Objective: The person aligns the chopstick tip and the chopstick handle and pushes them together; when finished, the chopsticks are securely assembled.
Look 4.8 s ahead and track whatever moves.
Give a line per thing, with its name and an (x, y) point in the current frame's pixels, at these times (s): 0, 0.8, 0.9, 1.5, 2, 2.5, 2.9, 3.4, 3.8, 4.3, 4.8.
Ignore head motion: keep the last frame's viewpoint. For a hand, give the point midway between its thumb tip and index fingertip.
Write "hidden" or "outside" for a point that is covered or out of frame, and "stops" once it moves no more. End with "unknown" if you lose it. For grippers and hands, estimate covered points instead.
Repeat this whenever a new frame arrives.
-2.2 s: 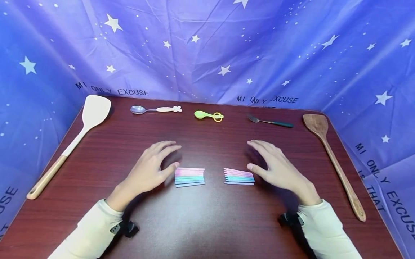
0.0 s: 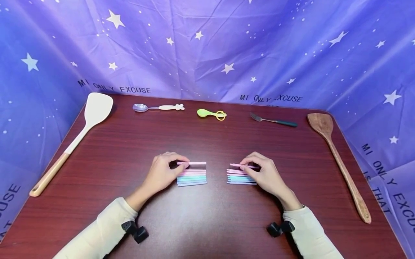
pink chopstick handle: (192, 163) (200, 157) (200, 157) (201, 159) (201, 158) (201, 155) (199, 153) (199, 153) (199, 155) (194, 149) (170, 131)
pink chopstick tip: (244, 166) (232, 159) (231, 158) (229, 160) (229, 159) (231, 156) (229, 154) (228, 154) (228, 156) (223, 151) (196, 127)
left hand: (191, 164) (199, 158) (199, 158) (200, 160) (201, 159) (197, 157) (196, 155) (196, 155) (196, 156) (189, 151) (166, 132)
right hand: (243, 167) (231, 160) (231, 160) (230, 162) (228, 162) (233, 158) (238, 155) (236, 156) (235, 158) (239, 154) (244, 164)

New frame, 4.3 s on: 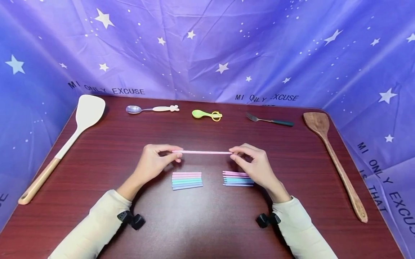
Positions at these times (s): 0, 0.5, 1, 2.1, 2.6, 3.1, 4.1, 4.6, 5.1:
pink chopstick handle: (188, 152) (164, 134) (154, 128) stops
pink chopstick tip: (218, 153) (191, 128) (178, 121) stops
pink chopstick handle: (187, 173) (187, 173) (187, 173) (187, 173) (187, 173) (187, 174) (187, 174) (188, 169) (193, 160)
pink chopstick tip: (237, 173) (237, 173) (237, 173) (237, 173) (237, 173) (237, 173) (237, 173) (241, 167) (230, 160)
left hand: (184, 153) (160, 134) (150, 128) (150, 130) (177, 156) (189, 176) (189, 175) (189, 170) (194, 161)
right hand: (234, 155) (240, 165) (242, 175) (242, 176) (242, 176) (242, 175) (242, 175) (244, 170) (233, 162)

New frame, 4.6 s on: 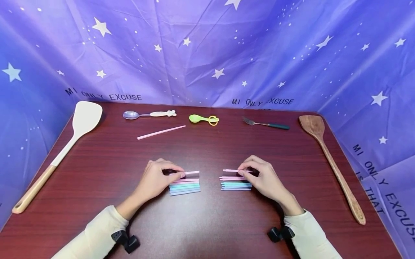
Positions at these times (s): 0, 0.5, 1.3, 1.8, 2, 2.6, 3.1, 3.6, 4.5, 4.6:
pink chopstick handle: (185, 173) (190, 165) (190, 168) (191, 167) (191, 167) (192, 168) (195, 165) (191, 161) stops
pink chopstick tip: (237, 170) (226, 164) (221, 168) (221, 167) (221, 167) (222, 168) (226, 164) (222, 161) stops
left hand: (187, 174) (191, 166) (193, 168) (194, 167) (194, 168) (195, 168) (192, 167) (188, 163) stops
right hand: (241, 173) (230, 165) (226, 170) (226, 169) (226, 169) (225, 170) (228, 167) (231, 163) stops

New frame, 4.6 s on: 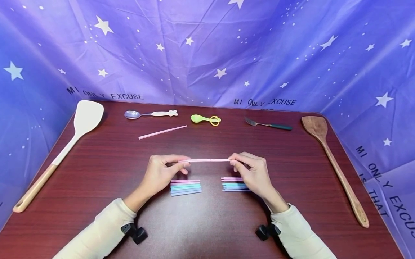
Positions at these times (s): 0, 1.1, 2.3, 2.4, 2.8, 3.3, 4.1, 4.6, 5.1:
pink chopstick handle: (195, 160) (159, 145) (152, 141) stops
pink chopstick tip: (224, 160) (188, 140) (176, 132) stops
left hand: (191, 163) (156, 146) (148, 143) (149, 143) (148, 141) (148, 141) (177, 163) (188, 183) (188, 183)
right hand: (233, 162) (240, 172) (239, 180) stops

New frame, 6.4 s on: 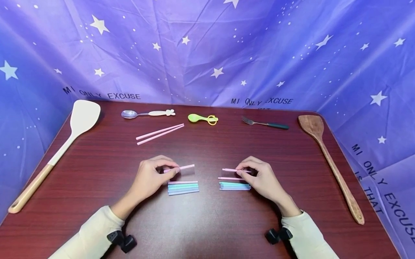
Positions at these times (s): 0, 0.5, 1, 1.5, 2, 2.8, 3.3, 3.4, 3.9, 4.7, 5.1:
pink chopstick handle: (180, 168) (184, 162) (187, 162) (189, 164) (189, 165) (192, 163) (191, 161) stops
pink chopstick tip: (236, 170) (228, 162) (222, 161) (220, 163) (220, 165) (221, 163) (221, 161) stops
left hand: (181, 170) (186, 163) (189, 162) (191, 165) (191, 166) (190, 166) (188, 164) stops
right hand: (239, 173) (231, 164) (224, 162) (222, 164) (222, 166) (223, 165) (226, 163) stops

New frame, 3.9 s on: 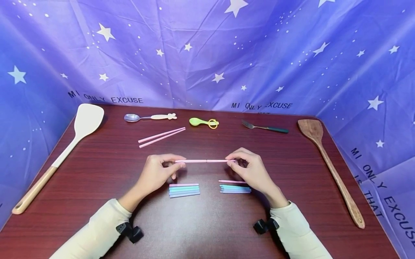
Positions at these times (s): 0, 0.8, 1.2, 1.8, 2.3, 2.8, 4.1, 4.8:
pink chopstick handle: (191, 161) (191, 162) (191, 162) (188, 161) (164, 153) (157, 150) (154, 146) (155, 146)
pink chopstick tip: (221, 160) (221, 161) (220, 161) (218, 160) (191, 149) (182, 143) (178, 136) (178, 137)
left hand: (188, 164) (188, 164) (189, 164) (186, 163) (162, 155) (154, 152) (151, 148) (175, 168)
right hand: (229, 162) (229, 163) (228, 163) (230, 161) (238, 173) (240, 182) stops

